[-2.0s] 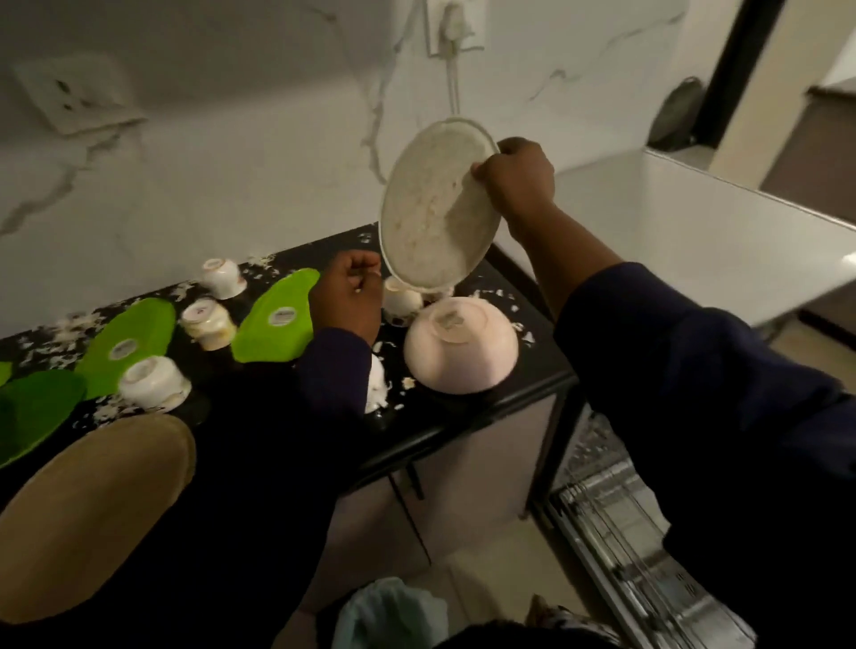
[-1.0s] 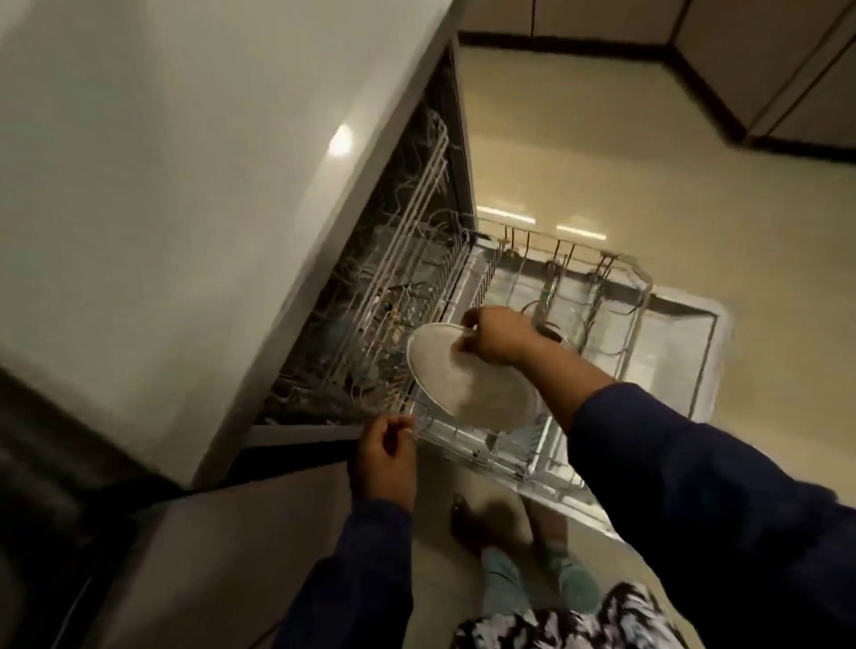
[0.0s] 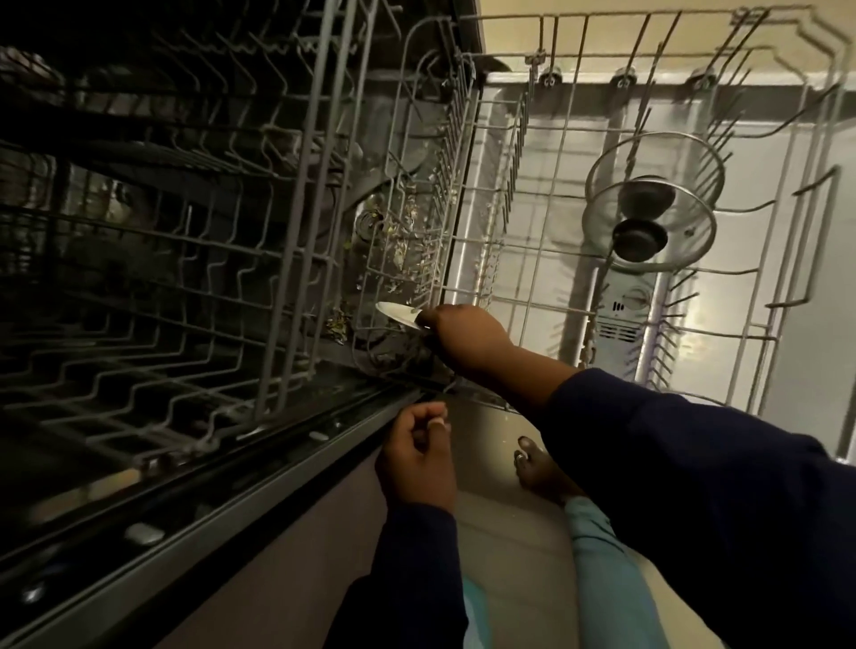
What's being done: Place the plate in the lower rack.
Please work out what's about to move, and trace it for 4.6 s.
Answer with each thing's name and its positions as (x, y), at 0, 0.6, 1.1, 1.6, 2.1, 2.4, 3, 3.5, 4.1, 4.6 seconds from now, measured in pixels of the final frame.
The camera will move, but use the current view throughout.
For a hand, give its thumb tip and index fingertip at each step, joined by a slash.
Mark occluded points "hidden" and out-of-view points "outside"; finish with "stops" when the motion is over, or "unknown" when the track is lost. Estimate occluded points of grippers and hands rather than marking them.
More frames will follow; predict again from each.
white round plate: (421, 321) (428, 330) (429, 338) (418, 333) (423, 341) (428, 339) (450, 328) (443, 328) (457, 329) (457, 329)
left hand: (434, 420)/(447, 411) (429, 406)/(440, 396) (425, 398)/(435, 385) (417, 406)/(428, 396) (416, 406)/(427, 398) (416, 400)/(426, 392) (421, 397)/(431, 387) (415, 396)/(425, 383) (417, 624)/(420, 516) unknown
right hand: (426, 332)/(417, 314) (436, 364)/(428, 318) (451, 372)/(436, 332) (441, 354)/(427, 338) (418, 350)/(417, 340) (428, 360)/(426, 351) (451, 352)/(447, 340) (458, 357)/(444, 309) (480, 414)/(482, 400) unknown

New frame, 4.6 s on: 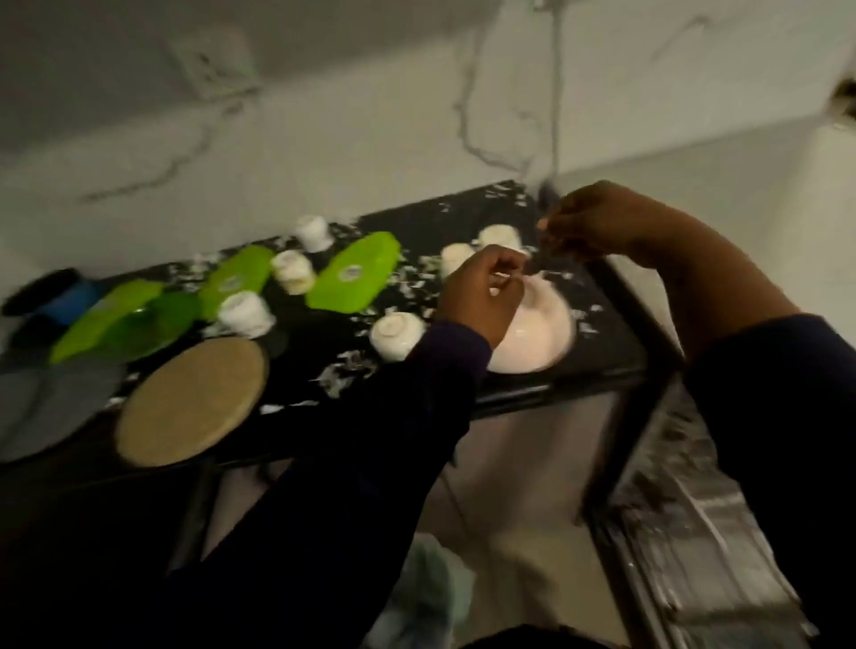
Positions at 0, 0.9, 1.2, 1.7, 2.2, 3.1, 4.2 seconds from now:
tan speckled plate: (193, 401) (164, 405) (163, 411) (83, 317) (737, 437) (785, 493) (712, 494)
left hand: (512, 284)/(521, 269) (96, 418)/(105, 415) (99, 426)/(107, 429) (95, 365)/(104, 366) (505, 295)/(512, 286) (733, 463)/(734, 458) (690, 453)/(697, 449)
right hand: (543, 229)/(543, 241) (223, 367)/(243, 348) (224, 370)/(225, 375) (168, 267)/(178, 251) (782, 300)/(751, 288) (804, 513)/(795, 492) (693, 484)/(688, 476)

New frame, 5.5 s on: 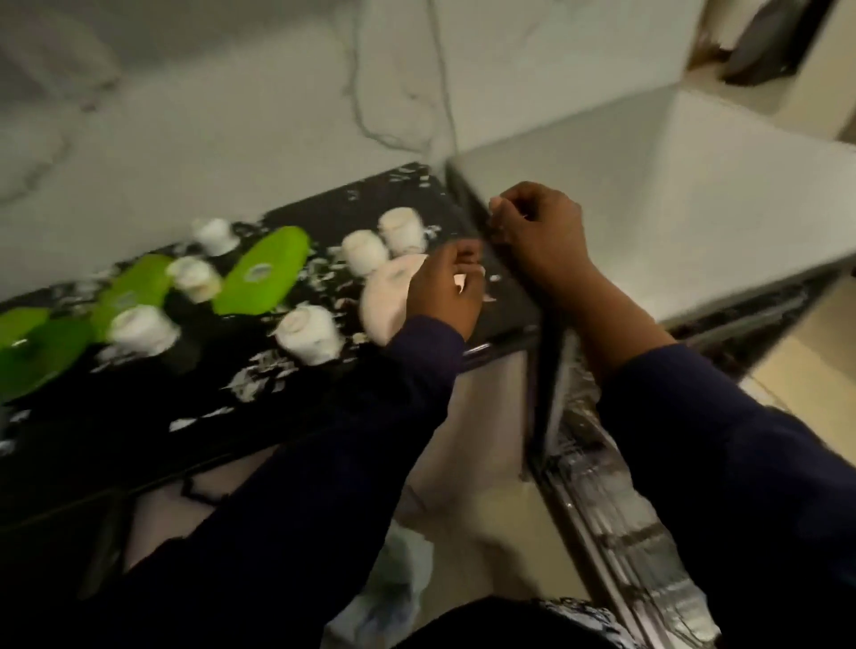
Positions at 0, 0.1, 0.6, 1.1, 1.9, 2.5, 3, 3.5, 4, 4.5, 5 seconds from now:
grey speckled plate: outside outside outside outside outside outside (286, 338) (702, 339) (816, 424) (679, 407) (638, 428)
left hand: (470, 270)/(475, 247) (359, 286)/(365, 263) outside outside outside outside (157, 246)/(155, 228) (591, 219)/(603, 210) (729, 361)/(729, 360) (636, 411)/(647, 410) (603, 408)/(611, 405)
right hand: (495, 198)/(492, 215) (399, 215)/(398, 230) outside outside outside outside (240, 242)/(252, 243) (727, 226)/(706, 225) (836, 383)/(824, 379) (700, 418)/(692, 410) (629, 425)/(627, 421)

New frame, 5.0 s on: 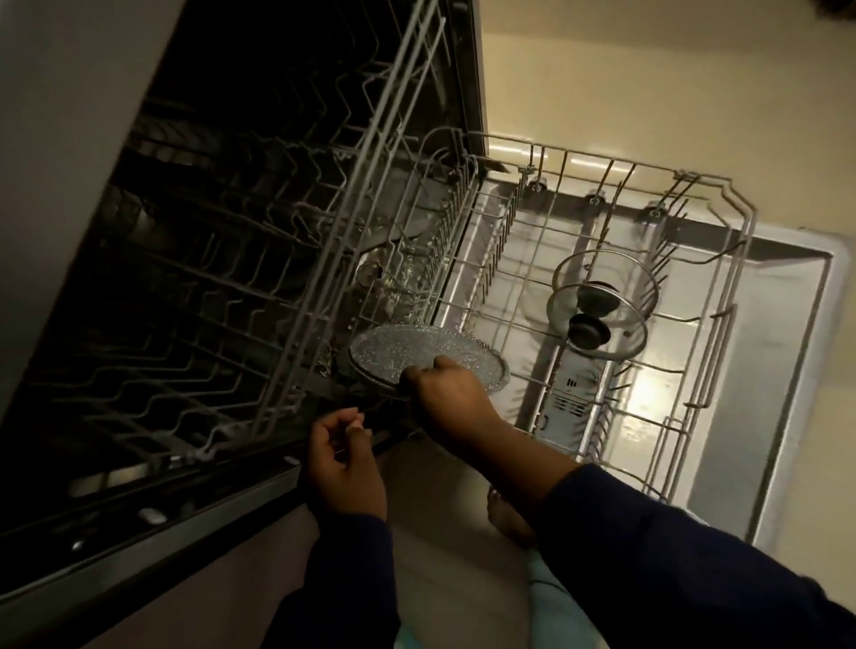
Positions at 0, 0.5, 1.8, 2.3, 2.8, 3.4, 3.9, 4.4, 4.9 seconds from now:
grey speckled plate: (428, 359) (411, 354) (434, 364) stops
left hand: (349, 422)/(352, 410) (337, 412)/(340, 400) (338, 440)/(341, 419) unknown
right hand: (409, 386)/(405, 375) (383, 368)/(386, 352) (434, 300)/(433, 308) unknown

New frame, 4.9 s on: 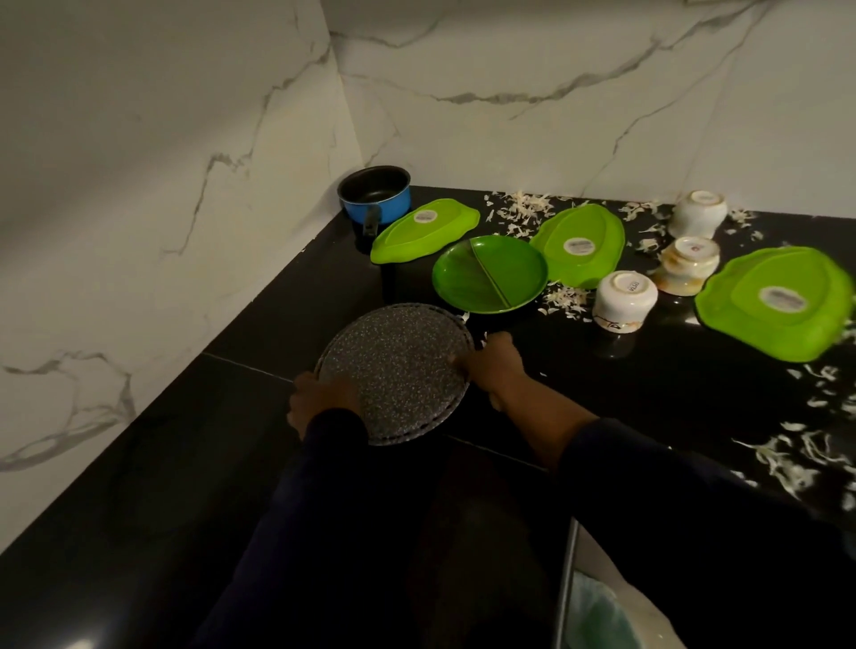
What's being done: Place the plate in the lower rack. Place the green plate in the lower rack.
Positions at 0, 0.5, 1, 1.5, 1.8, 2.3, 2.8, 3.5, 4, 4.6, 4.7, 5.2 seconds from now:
grey speckled plate: (395, 372) (448, 306) outside hidden hidden outside outside outside outside outside stops
left hand: (339, 377)/(308, 378) (347, 318)/(332, 321) (721, 304)/(688, 287) unknown
right hand: (452, 360)/(480, 347) (489, 252)/(497, 242) outside unknown

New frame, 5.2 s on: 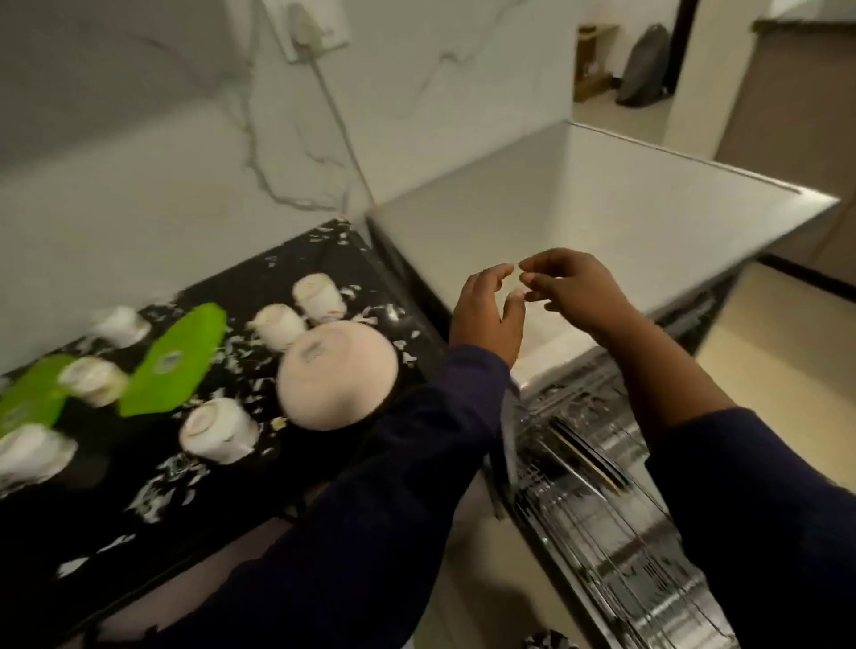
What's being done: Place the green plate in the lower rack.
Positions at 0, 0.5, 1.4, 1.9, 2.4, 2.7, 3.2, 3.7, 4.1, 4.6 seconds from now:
lime green scalloped plate: (171, 360) (171, 360) (171, 360) (171, 360) (181, 359) (184, 358) (180, 357) (184, 352) (108, 270) (131, 192)
left hand: (515, 291)/(511, 265) (161, 335)/(159, 310) (119, 400)/(118, 389) (120, 402)/(118, 404) (129, 395)/(129, 395) (132, 393)/(132, 391) (163, 394)/(138, 391) (168, 398)/(139, 392) (128, 388)/(116, 384) (156, 309)/(167, 294)
right hand: (526, 272)/(518, 266) (233, 295)/(237, 277) (178, 344)/(192, 315) (170, 332)/(192, 328) (180, 309)/(210, 297) (182, 307)/(221, 294) (171, 302)/(205, 286) (180, 287)/(197, 291) (79, 214)/(91, 216) (72, 88)/(86, 97)

